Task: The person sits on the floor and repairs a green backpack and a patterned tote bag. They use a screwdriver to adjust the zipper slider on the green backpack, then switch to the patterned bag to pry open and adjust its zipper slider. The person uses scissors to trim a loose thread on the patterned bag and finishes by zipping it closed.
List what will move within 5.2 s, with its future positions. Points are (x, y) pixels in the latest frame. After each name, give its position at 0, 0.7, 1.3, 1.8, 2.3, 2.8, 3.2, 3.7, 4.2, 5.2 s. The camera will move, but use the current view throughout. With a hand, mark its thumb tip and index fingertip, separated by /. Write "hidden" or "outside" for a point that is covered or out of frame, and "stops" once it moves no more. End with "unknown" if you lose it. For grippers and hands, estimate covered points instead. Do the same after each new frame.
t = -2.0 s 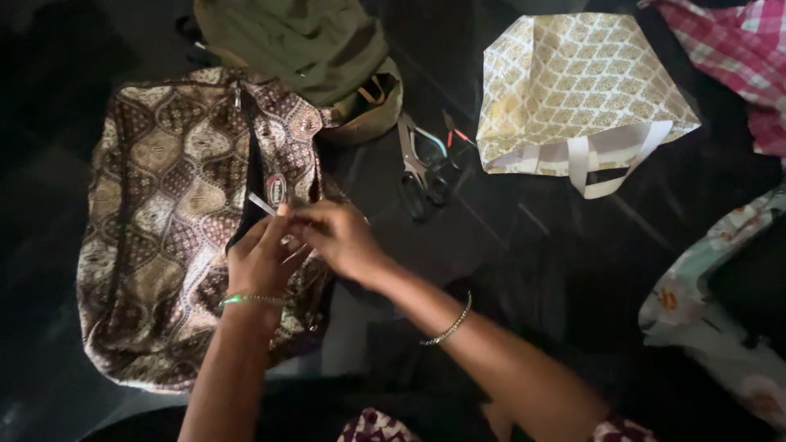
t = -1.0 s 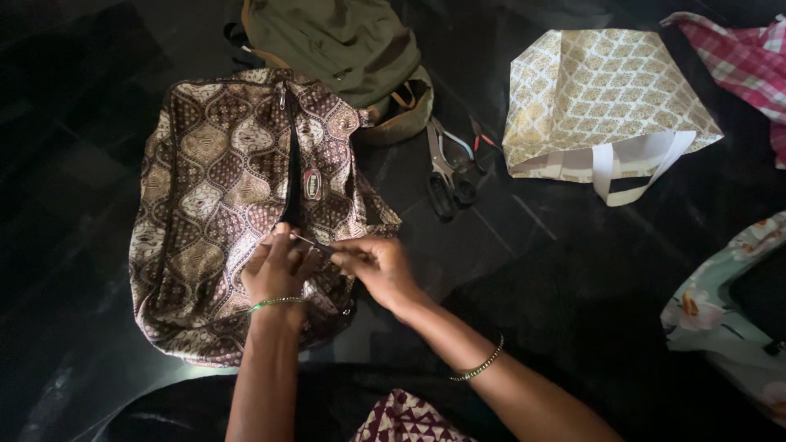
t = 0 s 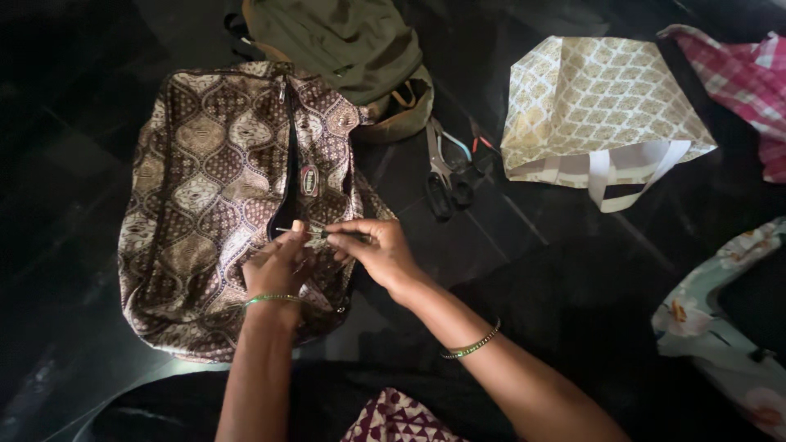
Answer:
small screwdriver: (319, 232) (321, 231) (325, 223) (314, 225) (320, 229) (330, 222) (330, 213) (326, 212) (253, 203) hidden
left hand: (300, 226)/(304, 233) (286, 227)/(292, 224) (305, 230)/(307, 227) (310, 222)/(315, 227) (311, 218)/(318, 220) (246, 205)/(256, 212) (285, 216)/(278, 228) (272, 220)/(239, 204) (239, 249)/(217, 209) (392, 222)/(389, 180)
right hand: (334, 240)/(329, 230) (330, 236)/(324, 224) (339, 228)/(334, 218) (325, 227)/(320, 222) (328, 231)/(324, 223) (341, 220)/(335, 213) (347, 219)/(339, 206) (342, 211)/(334, 209) (291, 223)/(288, 202) (385, 180)/(370, 177)

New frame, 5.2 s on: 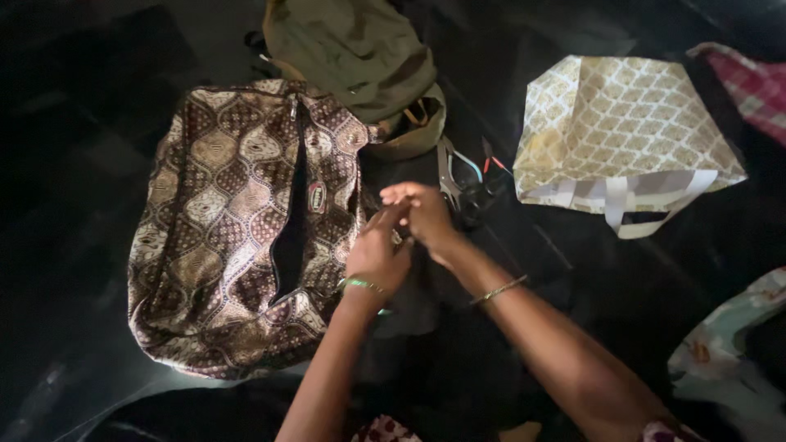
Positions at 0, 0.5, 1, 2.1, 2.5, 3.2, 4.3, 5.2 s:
blue-handled pliers: (461, 161) (459, 148) (466, 142) (311, 282) (270, 294) (309, 311) (292, 313) (315, 277)
left hand: (407, 244)/(404, 201) (426, 222)/(409, 195) (409, 222)/(397, 197) (301, 233)/(319, 234) (284, 239)/(306, 222) (272, 247)/(292, 238) (298, 254)/(319, 238) (256, 249)/(270, 241)
right hand: (400, 199)/(386, 195) (458, 161)/(465, 137) (466, 156)/(468, 150) (328, 239)/(319, 235) (312, 263)/(316, 251) (344, 270)/(347, 271) (316, 286)/(320, 289) (348, 257)/(351, 263)

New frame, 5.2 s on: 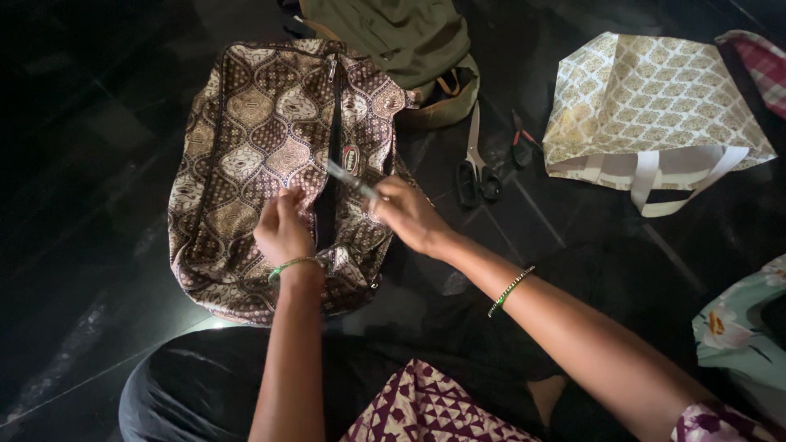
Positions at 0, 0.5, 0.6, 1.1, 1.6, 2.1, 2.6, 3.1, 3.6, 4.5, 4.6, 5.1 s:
brown patterned zipper bag: (285, 182) (285, 182) (284, 182) (288, 182) (286, 179) (291, 178) (293, 181) (302, 176) stops
blue-handled pliers: (360, 187) (357, 196) (358, 195) (363, 191) (347, 188) (322, 192) hidden hidden hidden hidden hidden hidden
red-handled pliers: (521, 134) (521, 134) (521, 134) (521, 134) (521, 134) (521, 134) (521, 134) (521, 134) (521, 134) (500, 133) (497, 128) (396, 156)
left hand: (284, 193)/(297, 188) (336, 221)/(331, 221) (340, 225)/(328, 215) (306, 218)/(283, 190) (290, 226)/(276, 182) (299, 227)/(285, 183) (300, 219)/(285, 185) (405, 200)/(401, 183) (512, 159)/(505, 146) (468, 169)/(454, 154) (451, 171)/(437, 159) (389, 176)/(389, 172)
right hand: (370, 205)/(371, 213) (374, 178)/(361, 211) (375, 179)/(362, 211) (387, 171)/(370, 204) (374, 163)/(356, 196) (321, 184)/(313, 199) (316, 210)/(305, 204) (405, 184)/(392, 182) (486, 156)/(476, 153) (496, 143)/(506, 137) (491, 137)/(503, 132) (403, 163)/(396, 174)

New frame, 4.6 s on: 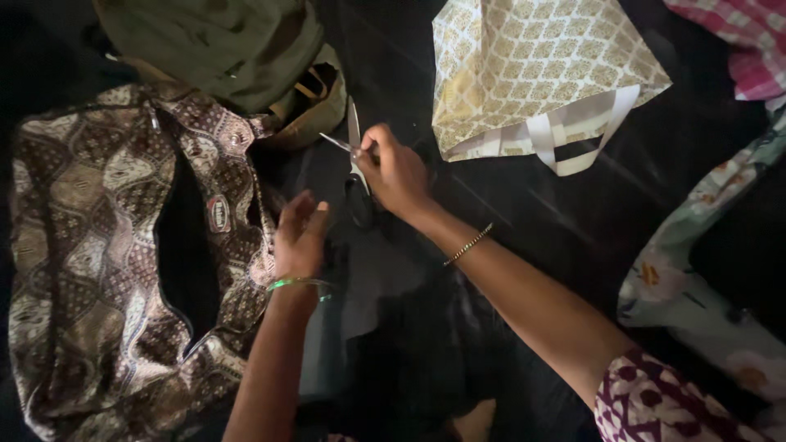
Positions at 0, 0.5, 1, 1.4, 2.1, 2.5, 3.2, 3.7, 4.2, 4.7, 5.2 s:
red-handled pliers: (350, 149) (223, 235) (184, 275) (186, 321) (188, 291) (190, 296) (184, 296) (186, 287) (167, 300) (176, 292) (189, 279)
left hand: (324, 206)/(310, 192) (232, 254)/(241, 240) (190, 284)/(210, 269) (137, 307)/(173, 285) (192, 296)/(200, 276) (201, 295)/(204, 281) (205, 298)/(190, 287) (193, 296)/(198, 269) (185, 303)/(185, 277) (170, 297)/(201, 277) (192, 300)/(197, 274)
right hand: (356, 153)/(369, 144) (249, 228)/(250, 239) (223, 276)/(226, 295) (209, 299)/(215, 316) (217, 295)/(233, 295) (215, 306)/(207, 278) (215, 292)/(214, 286) (214, 299)/(214, 290) (189, 336)/(198, 298) (216, 285)/(224, 282) (230, 267)/(231, 286)

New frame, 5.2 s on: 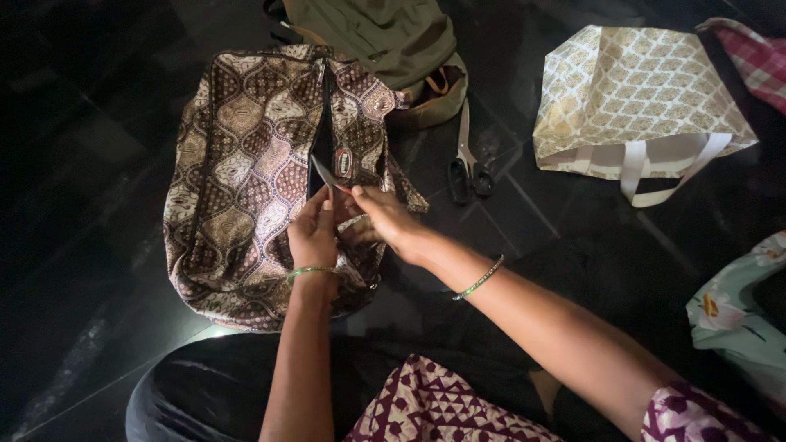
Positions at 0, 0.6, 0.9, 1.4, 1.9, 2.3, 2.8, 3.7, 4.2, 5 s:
black-handled scissors: (464, 155) (464, 155) (464, 155) (464, 155) (464, 155) (464, 155) (453, 149) (377, 176) (369, 185) (339, 197)
left hand: (328, 204)/(330, 188) (318, 213)/(301, 190) (311, 220)/(279, 193) (307, 213)/(300, 184) (387, 218)/(389, 172) (428, 208)/(423, 166) (420, 209)/(408, 175) (362, 208)/(357, 184) (352, 202)/(358, 187) (323, 211)/(327, 197)
right hand: (357, 189)/(349, 206) (361, 189)/(354, 207) (365, 185)/(349, 201) (317, 192)/(308, 192) (394, 169)/(389, 157) (427, 186)/(433, 154) (422, 193)/(425, 165) (366, 240)/(381, 143) (370, 200)/(364, 204) (340, 219)/(330, 213)

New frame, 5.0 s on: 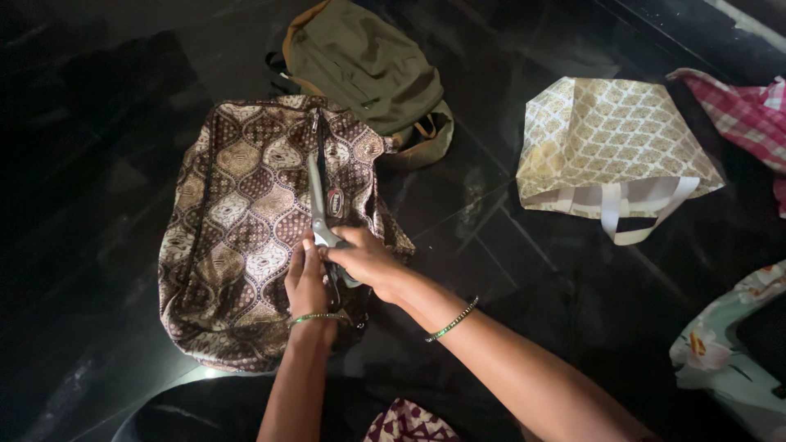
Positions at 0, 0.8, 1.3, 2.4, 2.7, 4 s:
black-handled scissors: (322, 232) (311, 243) (318, 265) (312, 226) (326, 229) (305, 213)
left hand: (308, 245)/(314, 233) (317, 245)/(322, 220) (291, 248)/(296, 233) (302, 234)/(329, 223) (323, 233)/(329, 220) (274, 260)/(264, 219)
right hand: (325, 253)/(317, 247) (330, 241)/(325, 233) (344, 278)/(342, 260) (327, 249)/(329, 227) (336, 254)/(340, 236) (311, 234)/(315, 218)

